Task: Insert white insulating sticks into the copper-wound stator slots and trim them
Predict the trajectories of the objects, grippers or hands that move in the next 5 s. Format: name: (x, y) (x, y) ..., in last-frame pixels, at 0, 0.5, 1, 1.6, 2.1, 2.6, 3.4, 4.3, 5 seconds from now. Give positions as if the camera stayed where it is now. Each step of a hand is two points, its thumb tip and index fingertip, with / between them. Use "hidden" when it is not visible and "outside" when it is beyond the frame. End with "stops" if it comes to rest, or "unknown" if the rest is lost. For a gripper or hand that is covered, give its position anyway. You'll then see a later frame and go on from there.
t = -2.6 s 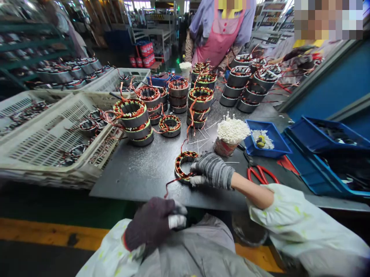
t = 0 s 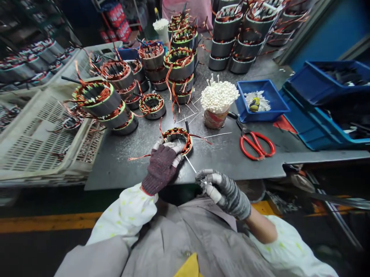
copper-wound stator ring: (177, 143) (177, 143) (177, 144) (177, 144) (175, 144) (183, 147) (184, 151) (180, 146) (181, 147)
thin white plastic stick: (191, 165) (189, 155) (189, 156) (189, 157) (186, 156) hidden hidden hidden (201, 125)
thin white plastic stick: hidden hidden hidden hidden hidden hidden hidden (233, 111) (192, 161)
left hand: (180, 157)/(183, 149) (183, 152)/(185, 147) (182, 159)/(189, 148) (184, 160)/(189, 153) (184, 158)/(187, 150) (188, 168)/(190, 163) (189, 171)/(193, 165) (184, 160)/(191, 153) (184, 156)/(183, 148)
right hand: (208, 186)/(204, 189) (190, 154)/(192, 158) (190, 157)/(191, 159) (187, 158)/(185, 155) (190, 160)/(191, 162) (194, 149)/(191, 157) (190, 153)/(188, 153) (246, 110)/(242, 111) (194, 162)/(193, 164)

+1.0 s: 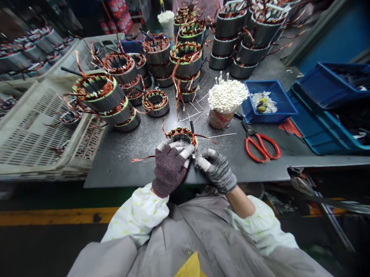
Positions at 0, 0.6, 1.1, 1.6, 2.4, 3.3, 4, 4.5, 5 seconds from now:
copper-wound stator ring: (182, 143) (181, 143) (180, 143) (189, 147) (189, 151) (185, 145) stops
thin white plastic stick: (194, 156) (193, 157) (192, 156) hidden hidden hidden (208, 125) stops
thin white plastic stick: hidden hidden hidden hidden hidden (243, 111) (197, 162) (196, 159) (196, 158)
left hand: (187, 159)/(194, 148) (189, 161)/(194, 153) (188, 158)/(192, 150) (192, 168)/(194, 164) (194, 171)/(198, 166) (188, 160)/(196, 153) (189, 156)/(189, 148) (191, 160)/(195, 155) (192, 161)/(196, 155)
right hand: (195, 158)/(195, 159) (192, 158)/(190, 155) (196, 160)/(196, 163) (201, 149)/(197, 158) (196, 153)/(193, 153) (257, 110)/(252, 111) (200, 163)/(198, 164) (199, 160)/(198, 160) (198, 159)/(196, 159)

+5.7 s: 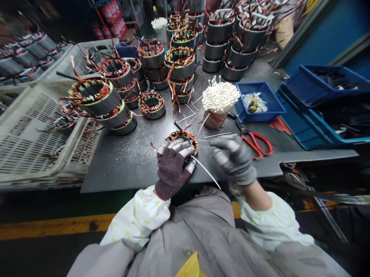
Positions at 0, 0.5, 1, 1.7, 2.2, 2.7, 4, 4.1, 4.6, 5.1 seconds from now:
thin white plastic stick: (203, 125) (203, 126) (195, 115) hidden hidden hidden hidden hidden hidden hidden
thin white plastic stick: (206, 171) (206, 156) (209, 132) (203, 123) (200, 122) stops
thin white plastic stick: hidden hidden hidden hidden (233, 108) (223, 131) (193, 156) (202, 159) (193, 162) (189, 160)
left hand: (193, 159)/(194, 151) (183, 162)/(187, 153) (178, 164)/(184, 159) (187, 160)/(192, 154) (186, 158)/(190, 151) (186, 158)/(189, 152) (185, 156)/(187, 150) (185, 158)/(188, 152) (185, 158)/(189, 152) (184, 154)/(184, 142)
right hand: (221, 151)/(213, 150) (189, 154)/(183, 149) (194, 150)/(190, 148) (244, 100)/(241, 98) (248, 102)/(246, 100) (237, 153)/(228, 158) (202, 166)/(196, 169) (208, 173)/(203, 176) (199, 171)/(193, 176) (196, 169)/(190, 170)

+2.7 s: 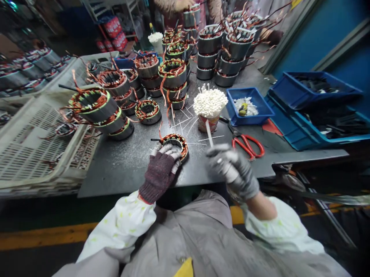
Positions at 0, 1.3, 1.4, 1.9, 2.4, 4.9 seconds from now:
thin white plastic stick: (209, 135) (185, 159) (193, 162) (185, 165) (181, 164) hidden
left hand: (178, 162)/(181, 156) (177, 160)/(179, 154) (177, 162)/(181, 156) (177, 162)/(181, 155) (177, 158)/(176, 146) (177, 162)/(178, 158)
right hand: (221, 155)/(215, 160) (193, 169)/(187, 171) (199, 175)/(194, 178) (191, 174)/(185, 178) (187, 172)/(182, 173) unknown

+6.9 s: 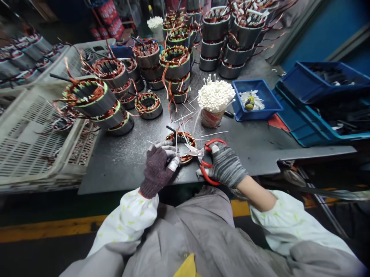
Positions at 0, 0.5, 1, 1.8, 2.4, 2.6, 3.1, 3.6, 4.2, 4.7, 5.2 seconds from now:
copper-wound stator ring: (181, 147) (181, 148) (181, 150) (182, 150) (166, 140) (143, 94) (141, 91) stops
copper-wound stator ring: (175, 62) (175, 62) (175, 62) (175, 62) (175, 62) (175, 62) (174, 60) (177, 99) (181, 149) (178, 148) (176, 146)
red-handled scissors: (206, 158) (221, 162) (221, 160) (231, 149) (238, 141) stops
thin white plastic stick: (197, 121) (208, 129) hidden hidden hidden hidden hidden hidden hidden hidden hidden
left hand: (176, 158)/(176, 157) (179, 159)/(179, 160) (172, 158)/(176, 151) (173, 161)/(177, 152) (168, 145)/(168, 142) (156, 110)/(149, 103) (185, 66)/(177, 55) unknown
right hand: (198, 168)/(205, 149) (211, 162)/(219, 155) (213, 163)/(220, 151) unknown

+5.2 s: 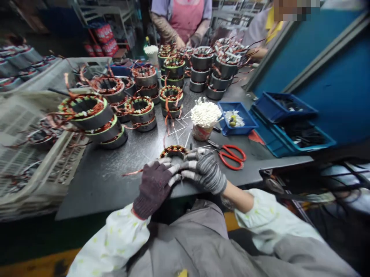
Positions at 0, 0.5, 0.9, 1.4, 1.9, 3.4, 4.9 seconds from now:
copper-wound stator ring: (175, 159) (178, 160) (175, 156) (176, 156) (176, 156) (173, 155) (183, 159)
thin white plastic stick: hidden hidden hidden (205, 187) (194, 178) (186, 168) hidden
left hand: (179, 175)/(181, 167) (183, 173)/(184, 165) (179, 170)/(184, 161) (180, 170)/(183, 161) (180, 171)/(184, 161) (181, 169)/(186, 162) (187, 177)/(189, 173)

